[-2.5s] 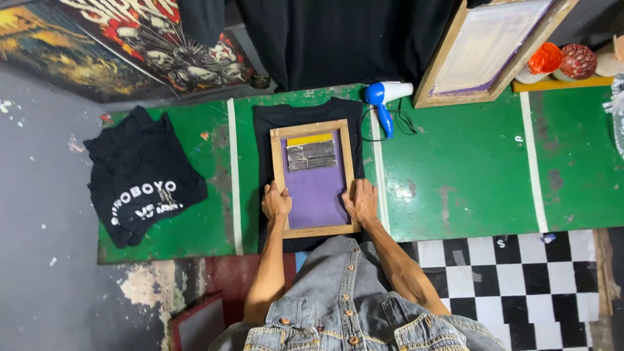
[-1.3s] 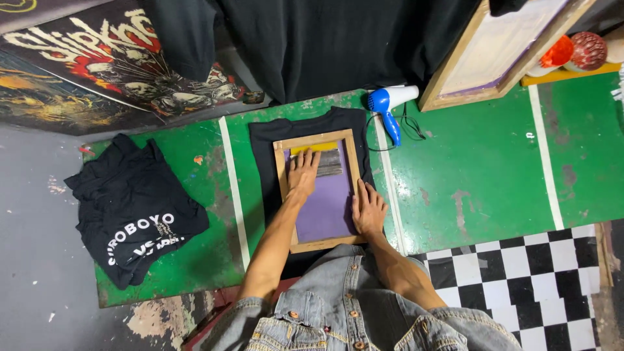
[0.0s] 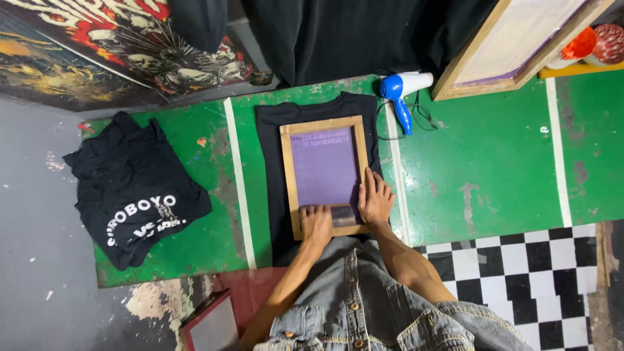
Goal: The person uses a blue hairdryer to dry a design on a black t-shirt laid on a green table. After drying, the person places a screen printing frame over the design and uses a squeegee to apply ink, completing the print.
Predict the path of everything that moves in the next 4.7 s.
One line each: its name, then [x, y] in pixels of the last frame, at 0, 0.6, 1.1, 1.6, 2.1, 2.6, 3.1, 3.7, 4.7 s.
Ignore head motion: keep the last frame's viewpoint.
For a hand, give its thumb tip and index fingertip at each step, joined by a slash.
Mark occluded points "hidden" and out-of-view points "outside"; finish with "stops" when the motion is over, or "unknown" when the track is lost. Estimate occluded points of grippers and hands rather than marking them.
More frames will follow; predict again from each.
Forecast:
squeegee with yellow blade: [331, 216] [318, 135] [324, 214] [321, 171] [319, 162] [328, 217] [317, 138] [322, 205] [315, 136]
left hand: [327, 216]/[325, 209] [315, 146]/[314, 134] [322, 220]/[323, 202] [318, 180]/[318, 172] [316, 168]/[316, 155] [327, 224]/[325, 215] [315, 146]/[315, 135] [321, 210]/[322, 194] [311, 142]/[313, 133]

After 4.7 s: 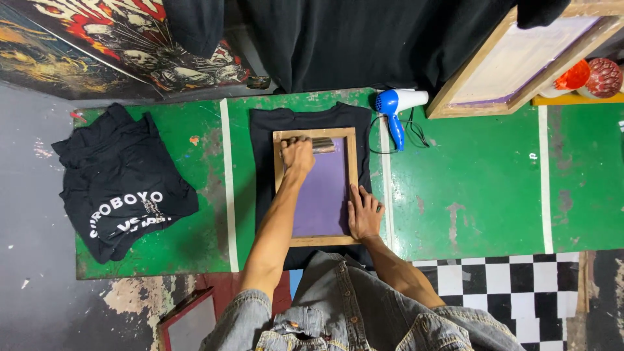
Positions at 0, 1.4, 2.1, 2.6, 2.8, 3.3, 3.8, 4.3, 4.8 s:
wooden screen printing frame with purple mesh: [317, 187] [317, 187] [317, 187] [318, 186] [318, 188] [318, 198] [312, 207] [315, 192] [308, 174]
left hand: [306, 152]/[308, 144] [315, 157]/[317, 143] [312, 226]/[305, 203] [308, 244]/[305, 230] [306, 242]/[306, 230] [305, 248]/[302, 239] [298, 252]/[300, 237] [305, 240]/[306, 229] [311, 210]/[307, 201]
right hand: [349, 202]/[352, 184] [347, 203]/[350, 186] [348, 207]/[350, 190] [340, 251]/[346, 223] [351, 242]/[348, 230] [354, 250]/[354, 231] [350, 251]/[350, 235] [349, 243]/[348, 228] [338, 197]/[352, 179]

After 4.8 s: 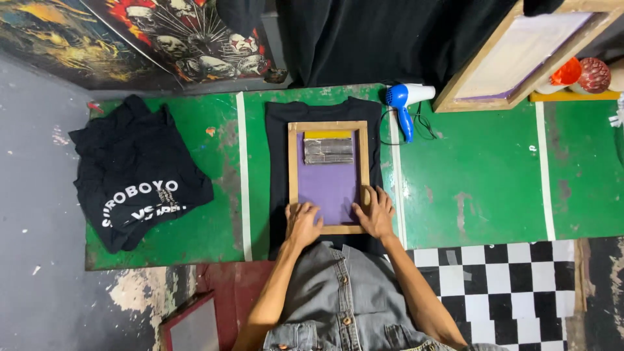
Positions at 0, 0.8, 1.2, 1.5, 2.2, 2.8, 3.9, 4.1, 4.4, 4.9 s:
squeegee with yellow blade: [329, 147] [330, 152] [328, 223] [328, 230] [325, 157] [328, 227] [326, 177] [325, 206] [327, 233] [326, 160]
left hand: [323, 219]/[319, 209] [331, 167]/[331, 142] [327, 233]/[331, 211] [335, 243]/[332, 231] [326, 168]/[327, 149] [329, 240]/[330, 218] [327, 192]/[327, 169] [328, 222]/[328, 196] [327, 246]/[329, 224] [326, 174]/[326, 153]
right hand: [353, 205]/[365, 188] [361, 202]/[362, 186] stops

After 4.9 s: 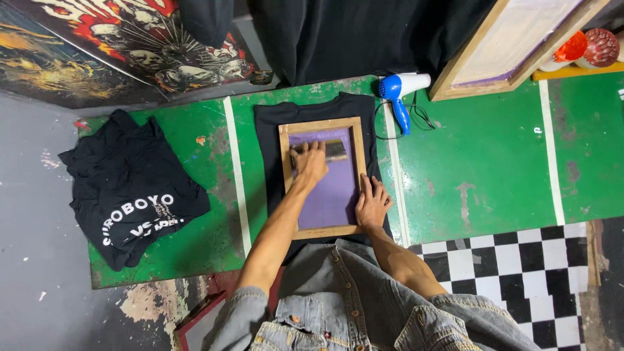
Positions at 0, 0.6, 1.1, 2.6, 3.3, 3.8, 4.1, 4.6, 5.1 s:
squeegee with yellow blade: [321, 152] [323, 183] [328, 220] [322, 227] [323, 148] stops
left hand: [322, 167]/[321, 144] [326, 198]/[326, 173] [330, 230]/[330, 210] [323, 239]/[325, 216] [325, 166]/[325, 138] [318, 196]/[318, 162] [315, 221]/[311, 193] [316, 240]/[311, 225] [315, 240]/[310, 228]
right hand: [363, 194]/[363, 176] [362, 193]/[362, 175] [363, 192]/[363, 174] [361, 192]/[361, 173] [359, 192]/[359, 174] [357, 192]/[357, 174] [357, 188]/[356, 172] [346, 232]/[351, 211] [358, 238]/[357, 226]

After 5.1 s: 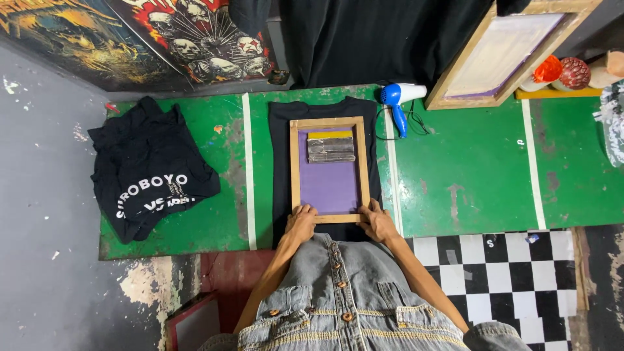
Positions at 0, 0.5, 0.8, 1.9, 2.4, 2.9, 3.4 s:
left hand: [318, 223]/[314, 213] [313, 221]/[313, 212] [312, 221]/[313, 211] [318, 222]/[315, 212] [322, 162]/[330, 141] [329, 161]/[338, 133] [332, 154]/[335, 136]
right hand: [358, 225]/[358, 213] [360, 220]/[361, 206] [359, 220]/[361, 206] [351, 218]/[357, 202] [364, 182]/[365, 169] [365, 188]/[366, 173] [365, 188]/[364, 174]

